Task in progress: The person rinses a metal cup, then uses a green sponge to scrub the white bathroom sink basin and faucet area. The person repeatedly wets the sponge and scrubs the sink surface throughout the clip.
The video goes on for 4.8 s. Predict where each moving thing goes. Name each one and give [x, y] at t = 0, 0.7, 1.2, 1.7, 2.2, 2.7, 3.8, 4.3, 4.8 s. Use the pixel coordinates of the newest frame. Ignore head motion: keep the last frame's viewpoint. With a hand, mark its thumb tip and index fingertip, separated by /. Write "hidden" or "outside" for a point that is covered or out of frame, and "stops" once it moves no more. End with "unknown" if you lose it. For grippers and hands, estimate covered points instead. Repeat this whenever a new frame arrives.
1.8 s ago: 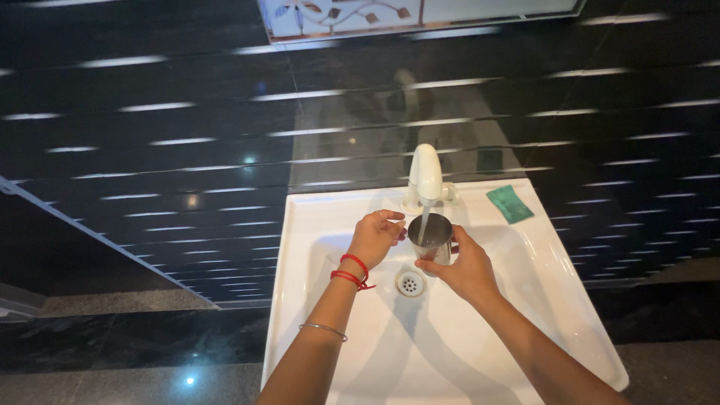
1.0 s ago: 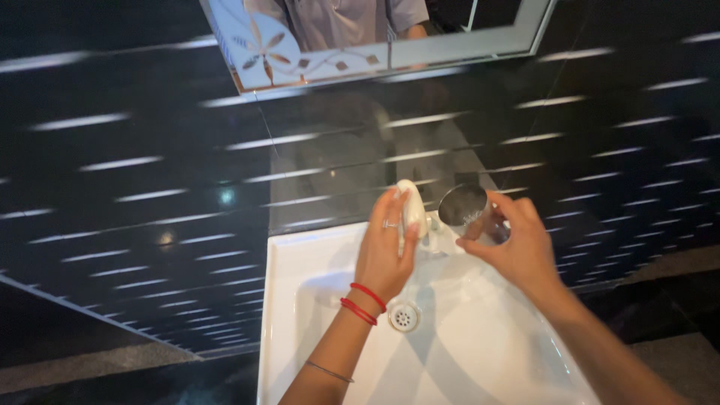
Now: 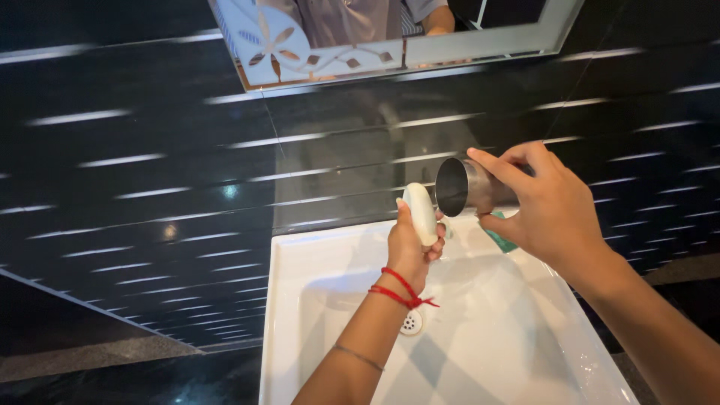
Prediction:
metal cup: [468, 187] [446, 191] [465, 240] [419, 290] [409, 300] [415, 292] [475, 222] [471, 238] [438, 270]
left hand: [400, 199]/[440, 217] [399, 231]/[396, 223] [394, 237]/[393, 243] [390, 264]/[396, 268] [396, 262]/[397, 260] [400, 258]/[404, 255] [432, 279]/[436, 238] [396, 279]/[404, 278] [395, 280]/[398, 283]
right hand: [484, 221]/[471, 156] [462, 215]/[445, 169] [467, 275]/[472, 224] [412, 321]/[421, 275] [404, 334]/[410, 278] [408, 327]/[418, 278] [480, 254]/[475, 197] [468, 271]/[475, 214] [431, 286]/[441, 243]

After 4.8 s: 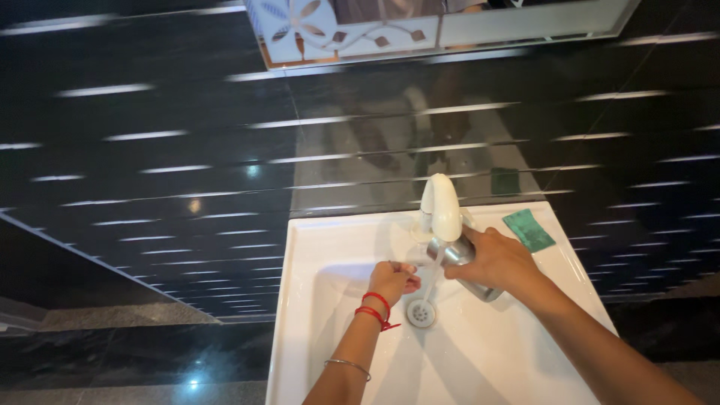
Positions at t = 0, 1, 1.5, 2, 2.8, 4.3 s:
metal cup: [459, 261] [433, 280] [431, 283] [421, 308] [414, 334] [386, 279]
left hand: [412, 267]/[415, 271] [451, 302]/[431, 263] [450, 304]/[429, 263] [415, 327]/[423, 280] [406, 356]/[417, 312] [408, 292]/[374, 255]
right hand: [452, 277]/[464, 233] [464, 236]/[456, 209] [466, 208]/[461, 201] [459, 255]/[457, 250] [448, 330]/[444, 314] [507, 260]/[510, 228]

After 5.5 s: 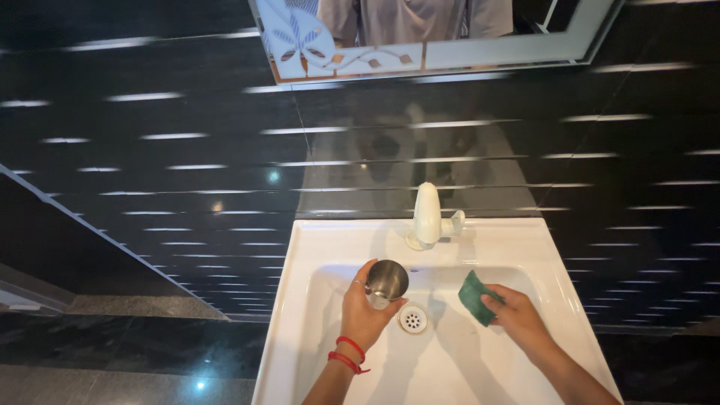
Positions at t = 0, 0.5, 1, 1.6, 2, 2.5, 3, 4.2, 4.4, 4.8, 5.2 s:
metal cup: [385, 285] [454, 298] [518, 241] [518, 218] [521, 216] [512, 219] stops
green sponge: [479, 297] [515, 318] [521, 322] [519, 328] [513, 328] [477, 331] [446, 250] [358, 235] [334, 240] [394, 272] [441, 292]
left hand: [405, 301]/[375, 260] [466, 323]/[448, 271] [530, 263]/[507, 217] [538, 236]/[504, 199] [540, 242]/[493, 191] [401, 305]/[398, 287] [334, 277]/[329, 245] [296, 268]/[298, 230] [313, 266]/[300, 234] [354, 296]/[358, 261] [324, 259]/[321, 230]
right hand: [483, 295]/[475, 290] [522, 317]/[512, 311] [526, 323]/[515, 318] [521, 331]/[513, 327] [523, 330]/[511, 328] [477, 330]/[474, 326] [457, 261]/[453, 239] [373, 269]/[367, 234] [357, 268]/[345, 240] [404, 276]/[407, 266] [452, 298]/[454, 288]

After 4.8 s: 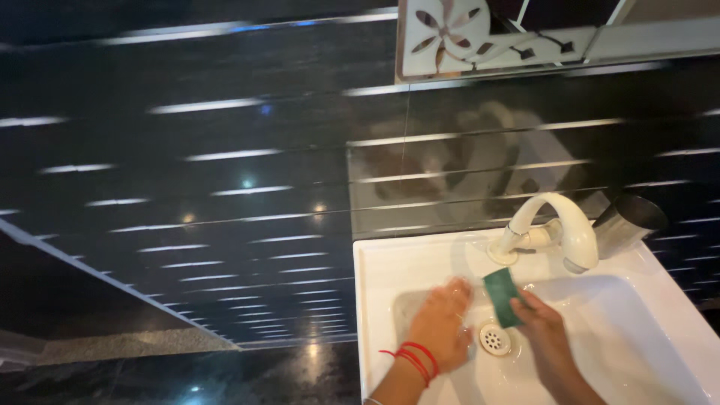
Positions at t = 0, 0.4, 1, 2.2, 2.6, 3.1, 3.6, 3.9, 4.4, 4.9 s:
green sponge: [504, 297] [573, 318] [558, 313] [470, 254] [438, 268] [408, 274] [404, 265] [465, 255] [437, 266] [415, 280]
left hand: [470, 331]/[466, 289] [418, 289]/[410, 254] [462, 346]/[482, 327] [412, 322]/[432, 293] [413, 300]/[406, 267] [409, 295]/[399, 261] [408, 297]/[397, 264] [410, 301]/[401, 267] stops
right hand: [516, 301]/[509, 288] [589, 325]/[578, 311] [573, 318]/[562, 303] [483, 278]/[476, 248] [447, 291]/[447, 264] [411, 310]/[408, 279] [401, 300]/[401, 269] [457, 272]/[465, 247] [436, 296]/[437, 265] [425, 305]/[423, 277]

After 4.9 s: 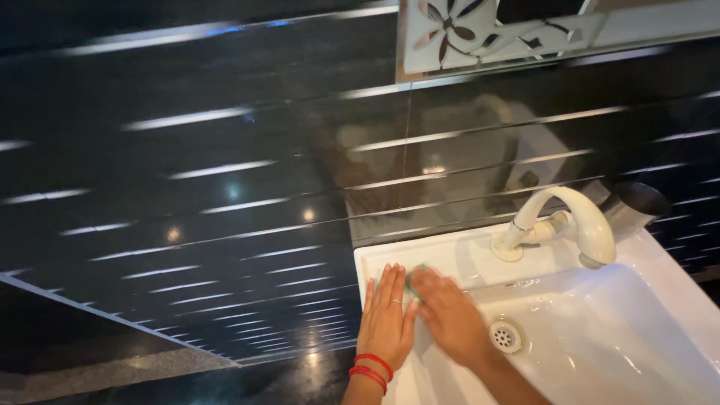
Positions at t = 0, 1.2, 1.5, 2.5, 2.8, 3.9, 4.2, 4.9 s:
green sponge: [414, 279] [439, 345] [450, 350] [490, 370] outside outside outside outside
left hand: [413, 303]/[401, 269] [410, 317]/[400, 278] [422, 356]/[411, 313] [416, 359]/[411, 315] outside/[428, 379] outside outside/[431, 398] outside/[429, 399]
right hand: [426, 305]/[421, 276] [436, 371]/[448, 342] [424, 351]/[439, 327] outside/[489, 368] outside/[513, 386] outside outside outside

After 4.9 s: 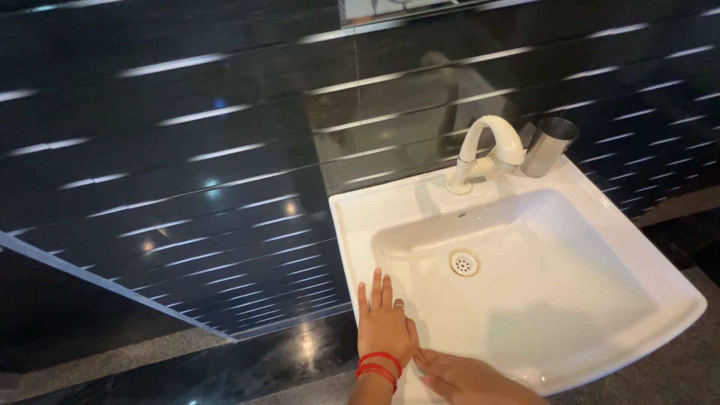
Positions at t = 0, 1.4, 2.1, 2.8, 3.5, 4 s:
green sponge: [419, 366] [427, 371] [435, 390] [460, 361] [425, 365] [452, 323]
left hand: [407, 320]/[394, 302] [403, 318]/[392, 285] [401, 319]/[394, 292] stops
right hand: [445, 356]/[436, 338] [442, 381]/[434, 363] [450, 403]/[438, 368] [481, 374]/[469, 361] [450, 370]/[436, 354] [456, 338]/[460, 312]

